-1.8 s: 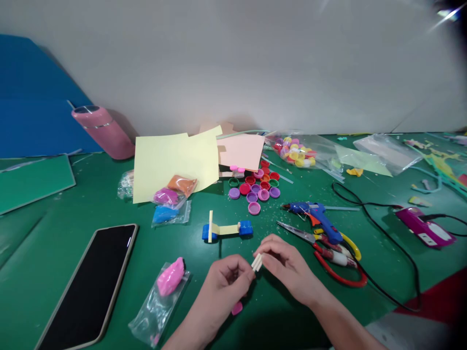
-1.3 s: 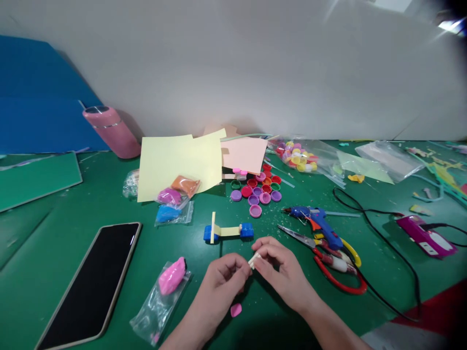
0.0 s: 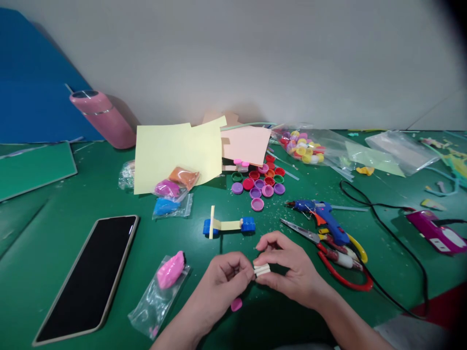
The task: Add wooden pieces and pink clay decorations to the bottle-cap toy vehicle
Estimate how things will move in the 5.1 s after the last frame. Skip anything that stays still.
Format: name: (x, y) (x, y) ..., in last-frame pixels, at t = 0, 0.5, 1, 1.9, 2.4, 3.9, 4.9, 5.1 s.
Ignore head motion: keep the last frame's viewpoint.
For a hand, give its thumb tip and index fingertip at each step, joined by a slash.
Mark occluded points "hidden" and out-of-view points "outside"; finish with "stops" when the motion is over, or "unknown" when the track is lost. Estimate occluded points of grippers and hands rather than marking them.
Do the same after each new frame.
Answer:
small bundle of wooden sticks: (261, 269) (261, 269) (264, 266) (272, 251) (266, 251) (260, 254) (258, 253) (256, 252)
blue hot glue gun: (320, 213) (320, 213) (320, 213) (323, 212) (336, 203) (297, 224) stops
left hand: (256, 270)/(250, 285) (256, 272)/(250, 288) (259, 268)/(254, 282) (264, 248)/(263, 263) (258, 249)/(257, 265) (253, 253)/(254, 267) (249, 252)/(254, 263) (248, 251)/(254, 261)
right hand: (258, 279)/(253, 274) (260, 286)/(251, 256) (270, 268)/(262, 267) (334, 226)/(336, 220) (339, 223)/(334, 220) (301, 241)/(298, 233) (300, 240)/(296, 234) (302, 241)/(299, 238)

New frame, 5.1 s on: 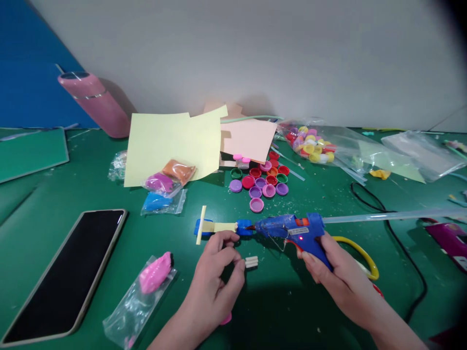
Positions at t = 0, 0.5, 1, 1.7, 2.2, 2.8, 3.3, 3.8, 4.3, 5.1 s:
small bundle of wooden sticks: (250, 262) (247, 256) (246, 254) (246, 254) (246, 254) (246, 254) (246, 253) (246, 253) (246, 253) (250, 261)
blue hot glue gun: (300, 232) (297, 230) (302, 231) (299, 232) (301, 231) (301, 234) (298, 230) (300, 230) (299, 232) (319, 217)
right hand: (305, 253)/(301, 248) (302, 250)/(299, 243) (305, 251)/(302, 243) (303, 254)/(304, 255) (304, 250)/(305, 252) (306, 255)/(306, 257) (301, 248)/(300, 245) (305, 250)/(301, 248) (303, 252)/(307, 260) (311, 240)/(312, 241)

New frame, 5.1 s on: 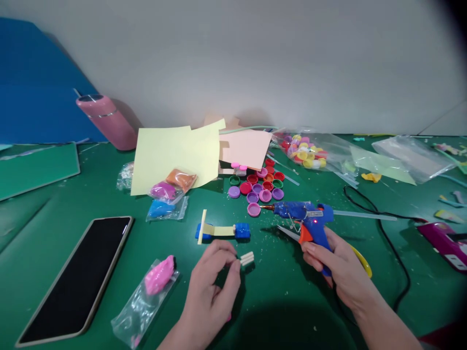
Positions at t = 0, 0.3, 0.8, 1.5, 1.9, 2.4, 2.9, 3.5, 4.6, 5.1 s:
small bundle of wooden sticks: (246, 260) (277, 289) (283, 270) (257, 260) (251, 262) stops
blue hot glue gun: (309, 218) (297, 238) (306, 235) (323, 229) (331, 257) (327, 260) (326, 261) (325, 259) (314, 235) (327, 209)
left hand: (238, 263)/(242, 277) (265, 280)/(266, 302) (279, 276)/(278, 275) (263, 258)/(270, 264) (257, 268)/(261, 267) (253, 270)/(259, 267) (254, 269)/(260, 266) (253, 271)/(260, 267) (256, 270)/(260, 269) (253, 260)/(261, 264)
right hand: (302, 239)/(304, 241) (287, 267)/(293, 262) (285, 266)/(296, 265) (314, 252)/(303, 251) (326, 285)/(338, 304) (324, 286)/(316, 286) (322, 282)/(319, 289) (322, 280)/(317, 286) (314, 257)/(312, 261) (327, 223)/(324, 220)

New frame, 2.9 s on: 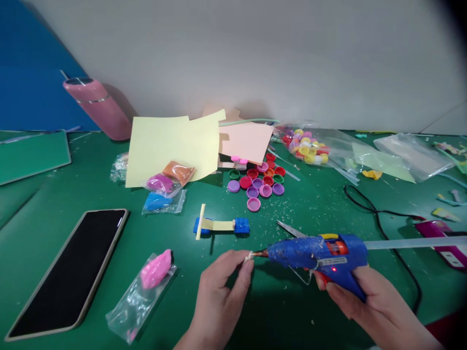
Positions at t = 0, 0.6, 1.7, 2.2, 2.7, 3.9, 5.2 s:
small bundle of wooden sticks: (250, 257) (250, 257) (250, 257) (251, 257) (254, 255) (248, 223) (245, 222)
blue hot glue gun: (328, 258) (327, 256) (317, 232) (328, 205) (324, 203) stops
left hand: (253, 265)/(260, 262) (253, 267)/(260, 263) (256, 266)/(260, 264) (254, 256)/(262, 260) (254, 251)/(263, 253) (236, 251)/(231, 223) (237, 250)/(234, 223)
right hand: (324, 279)/(319, 285) (324, 277)/(317, 282) (316, 253)/(313, 258) (328, 219)/(325, 216) (306, 229)/(306, 220) (254, 219)/(250, 225) (252, 227)/(247, 213)

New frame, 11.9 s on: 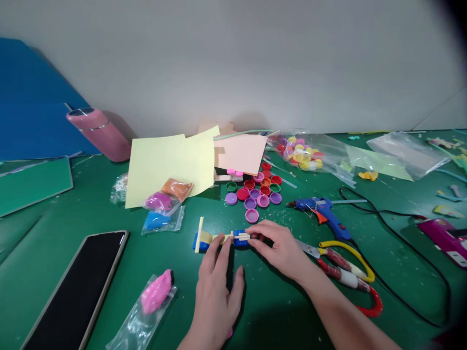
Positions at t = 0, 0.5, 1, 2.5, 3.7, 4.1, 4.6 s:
small bundle of wooden sticks: (242, 236) (242, 238) (242, 238) (242, 238) (242, 238) (241, 243) (249, 264)
toy vehicle with blue bottle-cap wheels: (221, 240) (221, 240) (221, 240) (221, 240) (221, 240) (222, 244) (226, 265)
small pink clay piece: (230, 333) hidden hidden (243, 302) (220, 292) (218, 299) (234, 300)
left hand: (236, 267)/(233, 238) (236, 268)/(232, 239) (227, 279)/(229, 258) (249, 306)/(252, 315) (227, 291)/(229, 296) (223, 299)/(226, 308) (238, 301)/(242, 312)
right hand: (251, 241)/(244, 235) (265, 228)/(257, 217) (285, 241)/(276, 225) (246, 315)/(237, 294) (256, 262)/(254, 232) (238, 256)/(232, 240) (249, 282)/(241, 251)

